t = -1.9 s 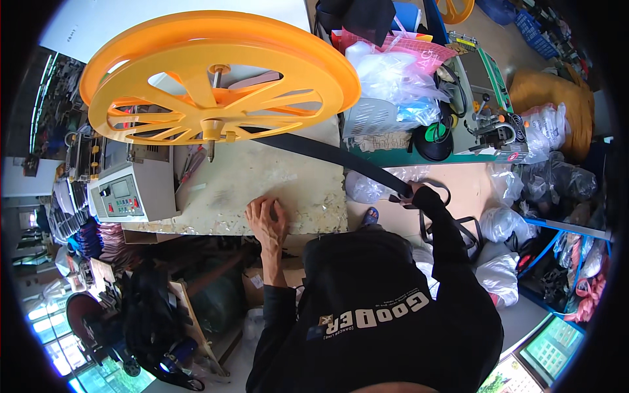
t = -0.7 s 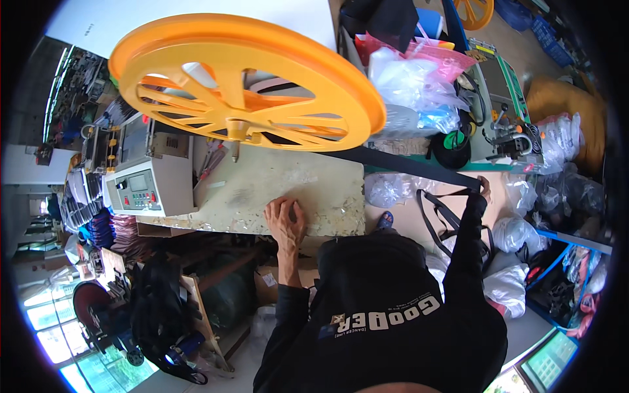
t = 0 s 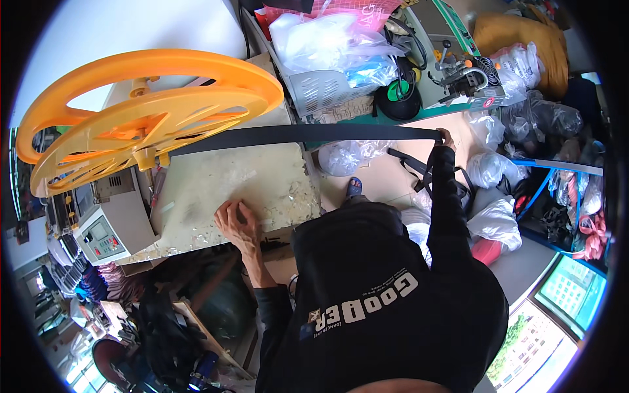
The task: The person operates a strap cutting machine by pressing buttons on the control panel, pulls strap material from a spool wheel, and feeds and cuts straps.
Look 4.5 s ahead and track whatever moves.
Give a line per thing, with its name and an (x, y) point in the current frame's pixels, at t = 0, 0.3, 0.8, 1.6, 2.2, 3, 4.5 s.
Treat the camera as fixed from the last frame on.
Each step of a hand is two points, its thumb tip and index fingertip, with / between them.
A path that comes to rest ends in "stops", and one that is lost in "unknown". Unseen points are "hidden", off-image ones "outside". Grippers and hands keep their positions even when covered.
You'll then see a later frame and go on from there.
black webbing strap: (314, 132) (317, 132) (313, 135) (309, 113) (302, 109) (302, 108) (309, 134)
right hand: (436, 134)/(437, 128) (438, 140)/(440, 128) (431, 138)/(432, 129) (430, 127)/(433, 122) (428, 122)/(431, 118) (425, 122)/(426, 119) (427, 135)/(426, 129)

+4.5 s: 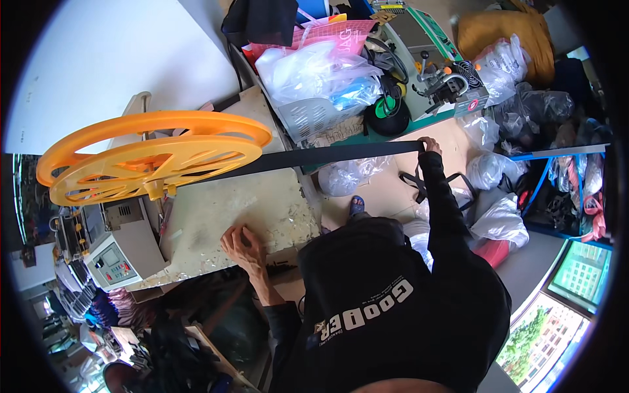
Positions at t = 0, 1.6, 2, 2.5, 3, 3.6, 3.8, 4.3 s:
black webbing strap: (310, 156) (315, 154) (315, 155) (315, 156) (314, 157) (311, 156) (310, 156) (304, 137)

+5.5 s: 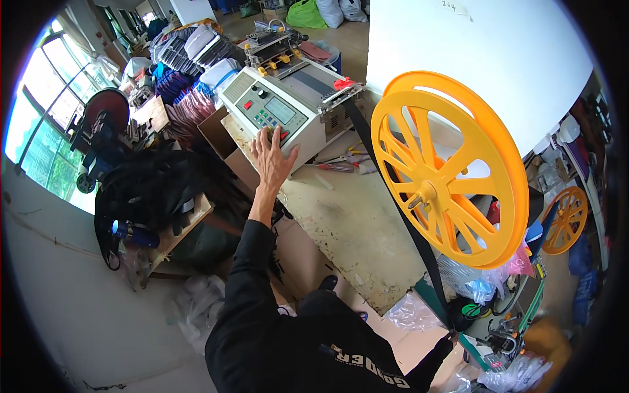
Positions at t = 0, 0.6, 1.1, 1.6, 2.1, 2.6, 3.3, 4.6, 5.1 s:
black webbing strap: (403, 216) (304, 81) (304, 81) (304, 81) (304, 81) (304, 81) (304, 81) (302, 75) (308, 76)
right hand: (451, 330)/(454, 329) (445, 330)/(446, 329) (437, 331)/(438, 330) unknown

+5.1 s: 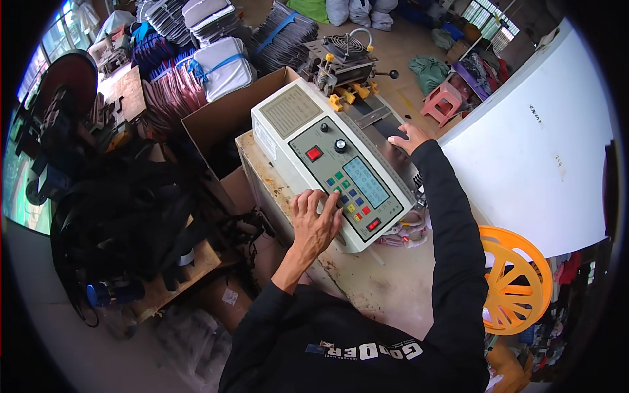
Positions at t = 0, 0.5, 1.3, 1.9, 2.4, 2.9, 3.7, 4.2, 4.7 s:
black webbing strap: (381, 124) (385, 129) (411, 140) (400, 134) (35, 242) hidden hidden hidden hidden
left hand: (337, 212)/(335, 193) (337, 210)/(336, 192) (340, 207)/(340, 190) (349, 204)/(341, 187) (347, 203)/(337, 184) (341, 205)/(328, 188) (365, 305)/(364, 301) (388, 343)/(387, 338) (402, 362)/(405, 360)
right hand: (390, 139)/(401, 131) (401, 144)/(409, 139) (451, 158)/(457, 156) (436, 110)/(430, 109) (82, 186)/(81, 162) (204, 271)/(199, 261) (393, 341)/(388, 335) (409, 359)/(407, 355) (393, 385)/(393, 383)

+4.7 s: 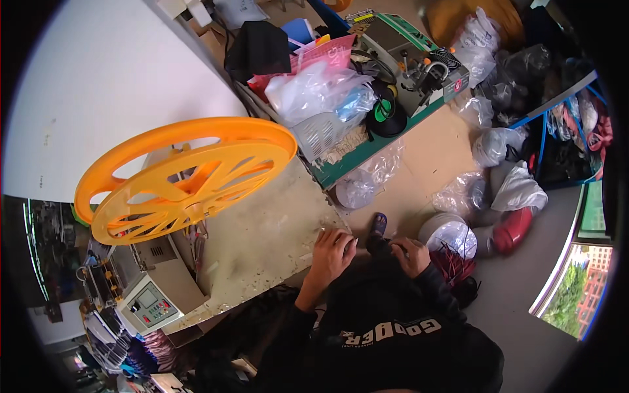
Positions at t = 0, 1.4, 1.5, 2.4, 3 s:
left hand: (353, 240)/(351, 239) (503, 132)/(503, 125) (503, 126)/(502, 120) (492, 78)/(487, 74) (482, 48)/(478, 47)
right hand: (395, 246)/(395, 242) (494, 135)/(493, 133) (492, 134)/(490, 130) (502, 84)/(501, 84) (496, 75)/(495, 74)

